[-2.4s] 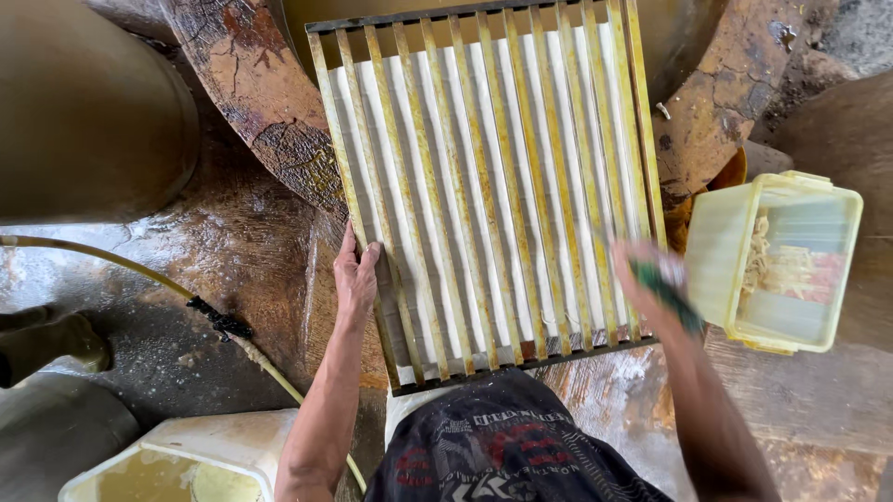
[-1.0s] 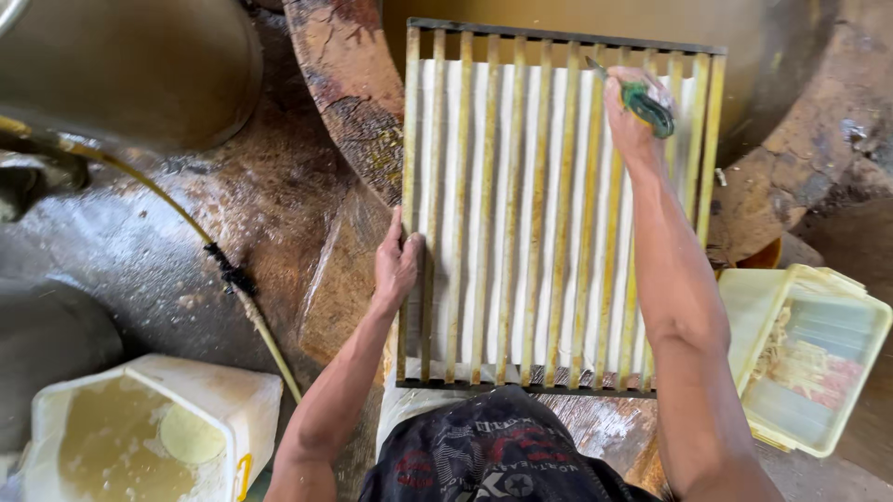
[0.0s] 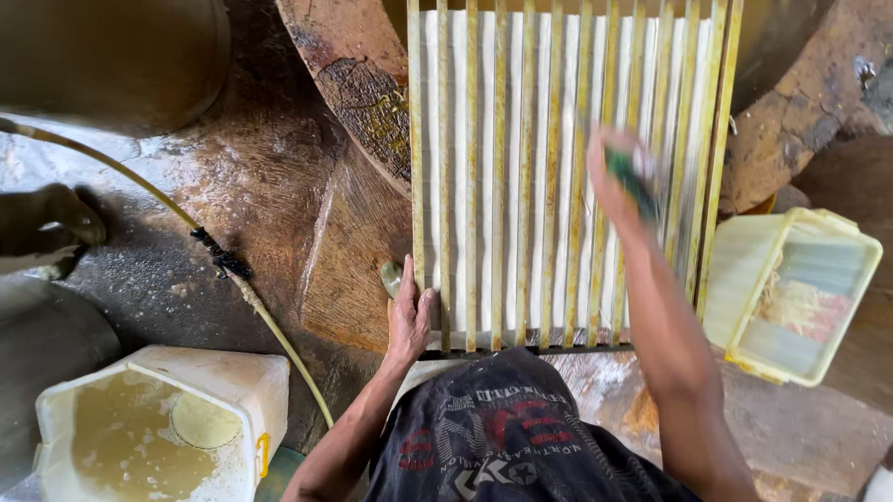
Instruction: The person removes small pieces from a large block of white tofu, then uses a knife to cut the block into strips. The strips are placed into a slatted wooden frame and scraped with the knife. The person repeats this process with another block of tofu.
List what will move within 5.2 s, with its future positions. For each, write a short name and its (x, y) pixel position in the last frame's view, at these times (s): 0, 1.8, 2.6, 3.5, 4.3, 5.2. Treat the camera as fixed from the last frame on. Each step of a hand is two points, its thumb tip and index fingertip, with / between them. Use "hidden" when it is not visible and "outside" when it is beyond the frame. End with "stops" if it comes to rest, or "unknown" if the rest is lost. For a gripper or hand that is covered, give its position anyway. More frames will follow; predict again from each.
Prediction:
green-handled knife: (618, 167) (579, 296) (546, 304) (524, 369) (465, 364) (582, 357)
slatted cutting frame: (565, 167) (577, 169) (579, 166) (579, 164) (579, 167) (557, 186)
left hand: (432, 289)/(406, 257) (438, 329)/(424, 287) (442, 327)/(426, 286) (447, 325)/(430, 282) (443, 327)/(425, 281) outside
right hand: (613, 139)/(640, 145) (573, 259)/(581, 251) (552, 262)/(560, 269) (499, 320)/(520, 325) (454, 321)/(445, 342) (564, 341)/(547, 344)

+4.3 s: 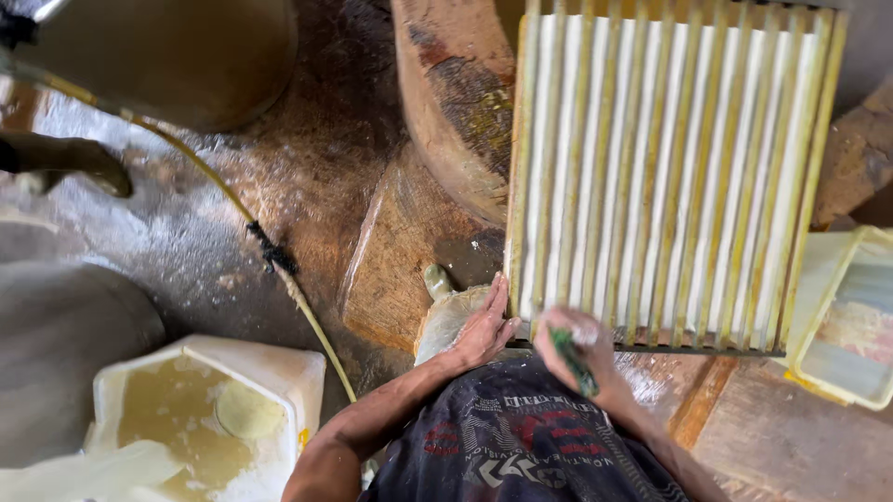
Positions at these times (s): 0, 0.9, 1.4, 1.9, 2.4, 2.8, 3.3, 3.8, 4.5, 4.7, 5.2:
green-handled knife: (567, 351) (653, 362) outside (801, 181) (799, 164) outside (795, 208) (767, 1) (719, 1) outside outside
slatted cutting frame: (667, 170) (641, 188) (755, 125) (626, 186) (646, 184) (658, 178) (648, 174) (633, 180) stops
left hand: (517, 322)/(499, 276) outside (472, 144)/(460, 159) (443, 264)/(430, 261) (459, 250)/(447, 249) (506, 319)/(467, 325) (631, 304)/(586, 290) (615, 321)/(578, 308) (622, 328)/(582, 317) (618, 327)/(568, 322) (568, 317)/(531, 316)
right hand: (556, 308)/(545, 329) (635, 344)/(615, 347) (885, 242)/(880, 252) (788, 189)/(795, 192) (783, 175)/(795, 169) outside (743, 208)/(735, 189) (703, 33)/(698, 18) (679, 40)/(672, 22) (832, 21)/outside (798, 8)/(782, 4)

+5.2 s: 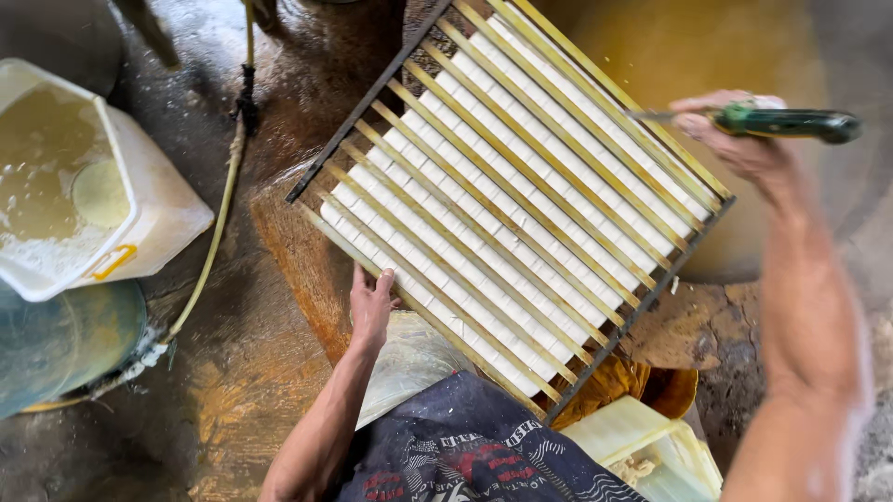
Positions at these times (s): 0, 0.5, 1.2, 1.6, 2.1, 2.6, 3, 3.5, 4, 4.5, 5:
green-handled knife: (739, 120) (553, 41) (651, 96) (613, 103) (700, 132) (624, 155) (727, 211) (547, 135) (674, 209) (592, 215) (547, 193)
left hand: (389, 272)/(366, 257) (394, 275)/(384, 254) (400, 272)/(388, 251) (405, 273)/(379, 249) (403, 266)/(369, 254) (432, 303)/(385, 269) (451, 319)/(395, 273) (452, 319)/(393, 275) (455, 316)/(396, 275) stops
right hand: (681, 112)/(677, 107) (509, 48)/(514, 43) (599, 99)/(617, 111) (573, 114)/(573, 109) (656, 135)/(676, 136) (568, 163)/(570, 153) (676, 209)/(694, 210) (504, 134)/(504, 132) (612, 206)/(630, 214) (542, 207)/(552, 205) (493, 179)/(512, 195)

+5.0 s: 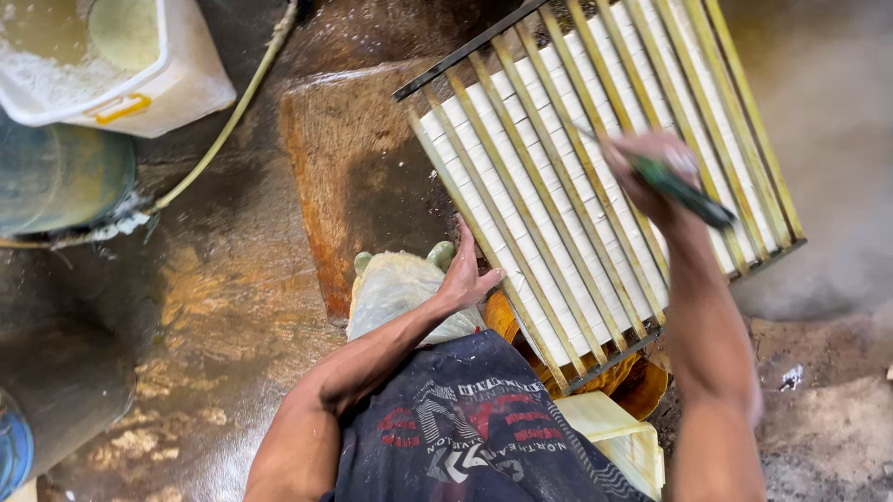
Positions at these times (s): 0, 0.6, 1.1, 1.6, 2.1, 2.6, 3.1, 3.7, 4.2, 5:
green-handled knife: (656, 174) (721, 359) (563, 111) (711, 347) (568, 174) (674, 330) (572, 258) (517, 182) (602, 389) (595, 367)
slatted cutting frame: (603, 165) (598, 169) (600, 163) (597, 166) (602, 168) (598, 167) (602, 171) (606, 167) (611, 181) (603, 173)
left hand: (503, 271)/(456, 211) (506, 273)/(457, 215) (506, 267)/(456, 208) (507, 270)/(457, 210) (510, 269)/(459, 208) (512, 270)/(463, 210) (512, 270)/(462, 212) (514, 269)/(463, 209) (502, 270)/(452, 209) (411, 56)/(394, 70)
right hand: (607, 144)/(615, 166) (679, 332)/(684, 325) (521, 81)/(518, 80) (662, 325)/(687, 330) (525, 145)/(527, 146) (618, 307)/(622, 318) (537, 226)/(546, 233) (475, 150)/(476, 148) (568, 353)/(567, 347) (578, 364)/(564, 372)

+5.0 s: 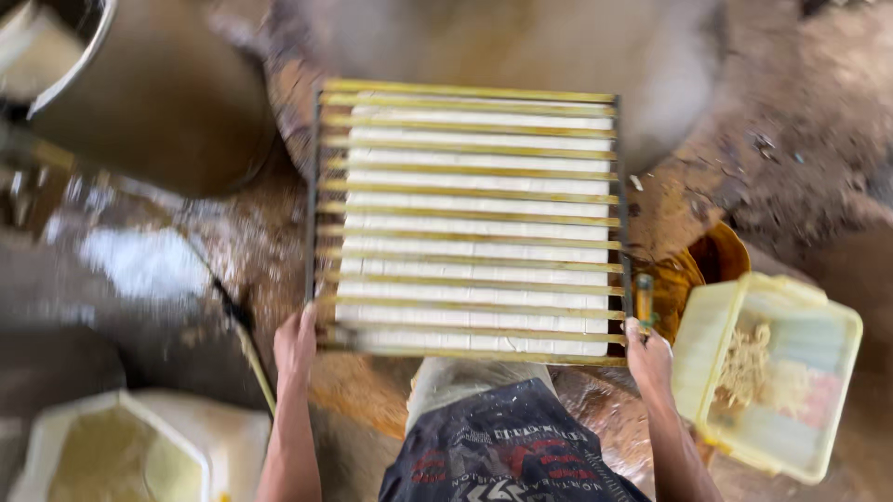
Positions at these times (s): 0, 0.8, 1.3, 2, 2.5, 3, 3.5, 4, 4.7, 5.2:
green-handled knife: (643, 307) (764, 271) (754, 134) (729, 169) stops
slatted cutting frame: (470, 223) (701, 98) (767, 17) (731, 28) stops
large white tofu block: (479, 223) (479, 223) (479, 223) (479, 223) (489, 218) (491, 207) (493, 174) (502, 113) hidden hidden
yellow wooden board: hidden hidden hidden hidden hidden (487, 317) (494, 227) (498, 126) (521, 77) (374, 113)
left hand: (309, 308)/(313, 321) (600, 125)/(610, 123) (584, 238)/(571, 214) (303, 333)/(290, 329) (351, 311)/(358, 305) (345, 273)/(362, 244) (351, 163)/(370, 158) (393, 60)/(411, 65) outside (177, 135)/(209, 77)
right hand: (630, 319)/(635, 332) (733, 259)/(726, 264) (732, 131)/(724, 153) (725, 194)/(735, 191) (609, 334)/(596, 320) (645, 317)/(629, 301) (657, 253)/(636, 249) (613, 152)/(596, 154) (640, 166)/(614, 168) (563, 255)/(551, 246)

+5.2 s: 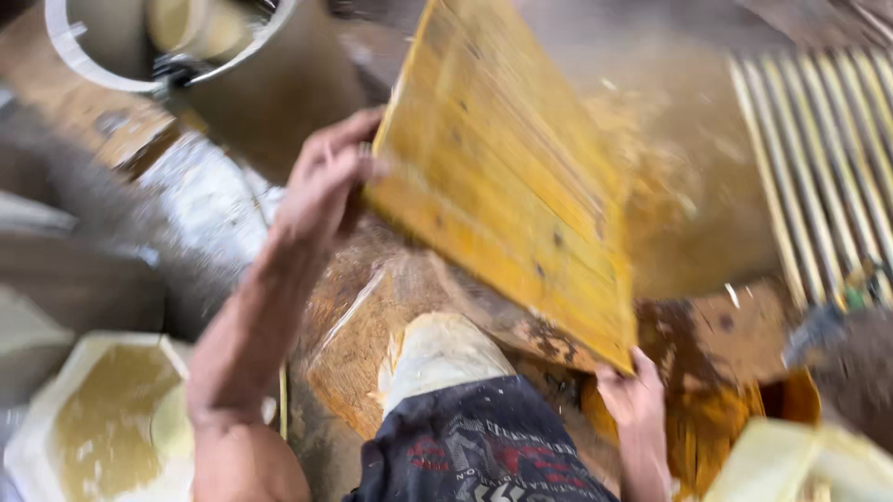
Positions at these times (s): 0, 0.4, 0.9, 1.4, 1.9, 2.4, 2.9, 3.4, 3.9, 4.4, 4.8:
yellow wooden board: (509, 174) (368, 338) outside outside outside outside outside outside outside outside outside
left hand: (379, 170)/(411, 124) outside/(239, 487) outside outside outside outside outside outside outside outside outside
right hand: (635, 348)/(623, 335) (564, 258)/(550, 252) (264, 488)/(274, 491) outside outside outside outside outside outside outside outside

